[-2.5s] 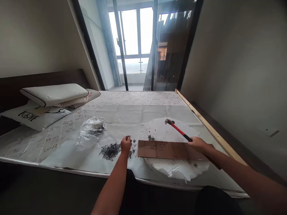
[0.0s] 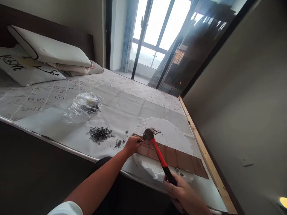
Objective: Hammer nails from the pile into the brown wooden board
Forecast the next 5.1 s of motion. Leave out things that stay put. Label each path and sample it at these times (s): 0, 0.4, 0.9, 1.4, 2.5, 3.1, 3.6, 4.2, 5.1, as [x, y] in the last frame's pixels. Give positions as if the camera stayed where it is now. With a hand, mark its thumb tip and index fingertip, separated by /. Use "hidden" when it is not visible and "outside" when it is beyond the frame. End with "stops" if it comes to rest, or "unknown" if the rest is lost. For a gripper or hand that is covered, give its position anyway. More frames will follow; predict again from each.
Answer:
claw hammer with red and black handle: [160, 157] [154, 157] [162, 151] [159, 154] [166, 162] [171, 164] [168, 165] [167, 164] [160, 156]
small dark nail: hidden hidden hidden hidden hidden [137, 135] [144, 141] stops
right hand: [163, 180]/[165, 185] [160, 181]/[163, 185] [162, 176]/[166, 180] [161, 181]/[163, 183] [168, 188]/[169, 194] [175, 193]/[176, 200] [172, 195]/[174, 201] [171, 190]/[171, 196] [163, 181]/[166, 183]

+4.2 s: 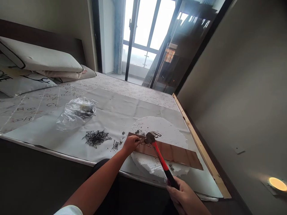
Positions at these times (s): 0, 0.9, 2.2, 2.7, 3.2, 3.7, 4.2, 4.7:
claw hammer with red and black handle: [161, 159] [154, 153] [156, 149] [153, 159] [160, 162] [167, 163] [164, 164] [163, 161]
small dark nail: hidden hidden hidden hidden hidden [135, 135] [142, 141] [143, 141]
left hand: [140, 142]/[141, 142] [140, 143]/[140, 143] [136, 140]/[139, 139] [116, 140]/[117, 139] [116, 143]/[116, 141] [135, 135]/[136, 134] [141, 142]/[143, 143] [141, 143]/[142, 144]
right hand: [165, 183]/[167, 189] [158, 175]/[161, 178] [159, 177]/[160, 175] [157, 184]/[159, 185] [164, 191]/[166, 193] [170, 191]/[173, 195] [168, 193]/[169, 195] [168, 189]/[170, 192]

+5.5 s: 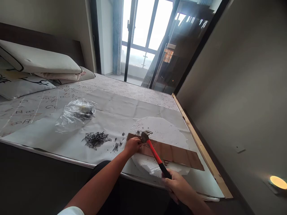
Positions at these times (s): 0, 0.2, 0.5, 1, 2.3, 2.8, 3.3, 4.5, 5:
claw hammer with red and black handle: [155, 155] [160, 147] [160, 149] [159, 148] [152, 159] [162, 157] [163, 160] [166, 160] [164, 156]
left hand: [142, 144]/[142, 145] [142, 143]/[142, 145] [142, 143]/[142, 145] [141, 144]/[142, 145] [135, 137]/[138, 135] unknown
right hand: [162, 177]/[163, 177] [164, 174]/[166, 176] [164, 176]/[166, 177] [163, 176]/[165, 177] [159, 184]/[159, 180] [165, 186]/[167, 188] [168, 191]/[170, 194] [172, 188]/[173, 192] [169, 184]/[169, 185]

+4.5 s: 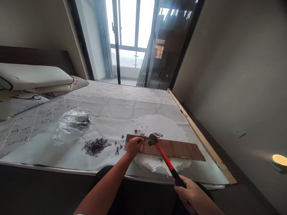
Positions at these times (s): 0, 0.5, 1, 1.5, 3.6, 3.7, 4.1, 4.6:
claw hammer with red and black handle: [165, 158] [162, 155] [156, 154] [160, 147] [165, 159] [166, 159] [166, 160] [168, 159]
left hand: [143, 141]/[145, 141] [144, 142]/[145, 143] [144, 143]/[144, 145] [144, 143]/[144, 144] [123, 146]/[121, 145] unknown
right hand: [172, 186]/[174, 189] [169, 182]/[170, 182] [164, 176]/[166, 177] [166, 175]/[167, 175] [174, 191]/[176, 190] [175, 191]/[176, 190] [175, 192]/[177, 193] [178, 192]/[180, 192]

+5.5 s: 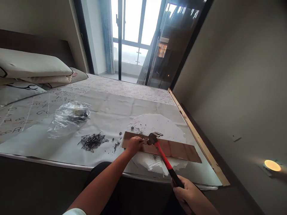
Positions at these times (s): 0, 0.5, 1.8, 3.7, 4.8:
claw hammer with red and black handle: [164, 158] [163, 156] [161, 148] [166, 159] [168, 158]
left hand: [143, 143]/[144, 143] [143, 143]/[144, 144] [142, 144]/[143, 147] [117, 147]/[117, 145] [146, 142]/[148, 142]
right hand: [173, 190]/[174, 190] [171, 186]/[171, 186] [166, 180]/[167, 180] [172, 190]/[174, 191] [174, 189]/[176, 191]

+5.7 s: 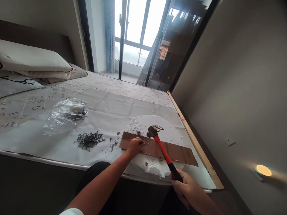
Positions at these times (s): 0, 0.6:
claw hammer with red and black handle: [164, 151] [159, 157]

